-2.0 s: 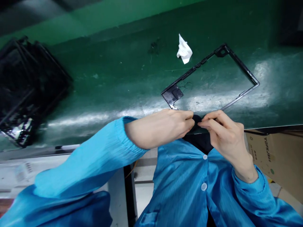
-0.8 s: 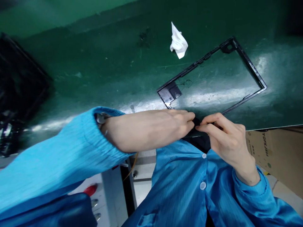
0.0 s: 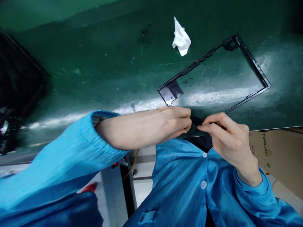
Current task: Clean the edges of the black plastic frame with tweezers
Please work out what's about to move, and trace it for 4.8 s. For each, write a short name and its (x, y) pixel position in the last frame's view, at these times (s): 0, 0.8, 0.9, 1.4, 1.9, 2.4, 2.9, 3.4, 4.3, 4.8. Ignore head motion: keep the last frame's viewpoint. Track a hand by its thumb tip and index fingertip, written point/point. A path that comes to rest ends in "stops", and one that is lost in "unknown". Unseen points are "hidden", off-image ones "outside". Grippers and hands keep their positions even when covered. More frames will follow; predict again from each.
black rectangular plastic frame: (214, 82) (209, 82) (209, 83) (205, 83) (200, 90) (194, 91) (191, 92) (187, 94) (184, 95) (183, 94)
left hand: (187, 129)/(182, 137) (188, 132)/(182, 139) (188, 133)/(184, 139) (192, 134)/(189, 140) (192, 136)/(193, 139) (194, 144)/(190, 147) (195, 148)/(190, 152) (195, 148)/(190, 149) (195, 148)/(195, 150) (198, 143)/(199, 147)
right hand: (212, 124)/(200, 128) (215, 125)/(201, 129) (215, 125)/(200, 129) (213, 140)/(209, 142) (200, 139)/(194, 154) (199, 140)/(200, 157) (198, 143)/(199, 159) (199, 143)/(200, 159) (201, 141)/(201, 158) (204, 139)/(203, 155)

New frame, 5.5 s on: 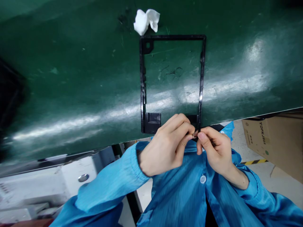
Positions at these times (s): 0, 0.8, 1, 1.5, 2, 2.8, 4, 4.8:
left hand: (191, 134)/(194, 139) (188, 133)/(190, 139) (189, 131)/(190, 137) (187, 134)/(190, 136) (195, 135)/(194, 138) (191, 133)/(191, 138) (191, 137)/(192, 137) (191, 138)/(187, 138)

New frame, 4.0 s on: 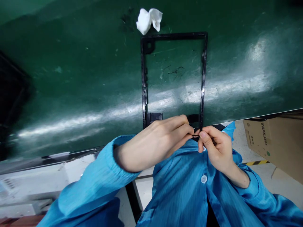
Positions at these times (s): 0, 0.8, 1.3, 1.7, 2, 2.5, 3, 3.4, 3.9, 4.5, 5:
black rectangular plastic frame: (174, 84) (168, 87) (170, 85) (170, 85) (168, 86) (170, 85) (170, 85) (171, 84) (172, 84) (169, 85) (165, 88)
left hand: (191, 137)/(192, 137) (191, 137)/(187, 138) (186, 132)/(188, 135) (190, 136)/(191, 134) (193, 137)/(190, 136) (190, 133)/(190, 136) (186, 132)/(187, 132) (183, 132)/(185, 135) (192, 135)/(190, 136) (187, 134)/(190, 131) (190, 134)/(192, 136)

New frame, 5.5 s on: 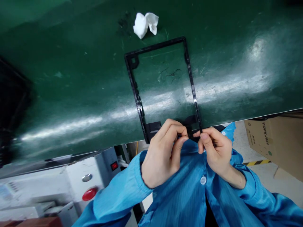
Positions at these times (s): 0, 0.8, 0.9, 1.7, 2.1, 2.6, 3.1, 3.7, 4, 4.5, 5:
black rectangular plastic frame: (164, 90) (162, 93) (160, 92) (162, 88) (163, 88) (163, 87) (157, 96) (153, 103) (154, 99) (156, 95) (172, 86)
left hand: (184, 135)/(187, 140) (189, 139)/(189, 137) (189, 139)/(189, 139) (180, 135)/(183, 141) (183, 138)/(186, 135) (184, 136)/(187, 138) (183, 139)/(186, 145) (183, 138)/(186, 144) (179, 137)/(183, 142) (175, 148)/(182, 143) (178, 133)/(183, 137)

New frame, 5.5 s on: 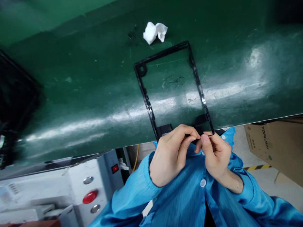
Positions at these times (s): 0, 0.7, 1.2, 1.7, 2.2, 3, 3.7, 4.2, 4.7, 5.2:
black rectangular plastic frame: (174, 93) (173, 93) (173, 94) (174, 93) (174, 92) (176, 92) (180, 92) stops
left hand: (193, 136)/(198, 140) (187, 138)/(191, 142) (184, 148)/(187, 149) (179, 141)/(184, 144) (185, 139)/(188, 146) (173, 141)/(176, 142) (186, 137)/(188, 143) (181, 147)/(186, 143) (171, 144)/(174, 148) (177, 137)/(176, 143)
right hand: (203, 136)/(198, 143) (202, 135)/(197, 140) (202, 135)/(197, 140) (201, 135)/(197, 141) (201, 135)/(197, 139) (202, 136)/(198, 139) (196, 138)/(191, 149) (199, 136)/(193, 143) stops

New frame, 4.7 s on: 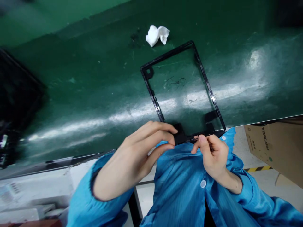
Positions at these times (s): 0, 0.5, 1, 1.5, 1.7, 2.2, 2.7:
black rectangular plastic frame: (183, 93) (182, 93) (185, 92) (190, 90) stops
left hand: (172, 145)/(175, 148) (177, 137)/(177, 143) (173, 146)/(177, 147) (186, 142)/(189, 147) (183, 143)/(186, 148) (183, 141)/(183, 147) (177, 138)/(179, 139)
right hand: (200, 136)/(195, 144) (201, 136)/(195, 142) (203, 135)/(198, 145) (196, 138)/(192, 151) stops

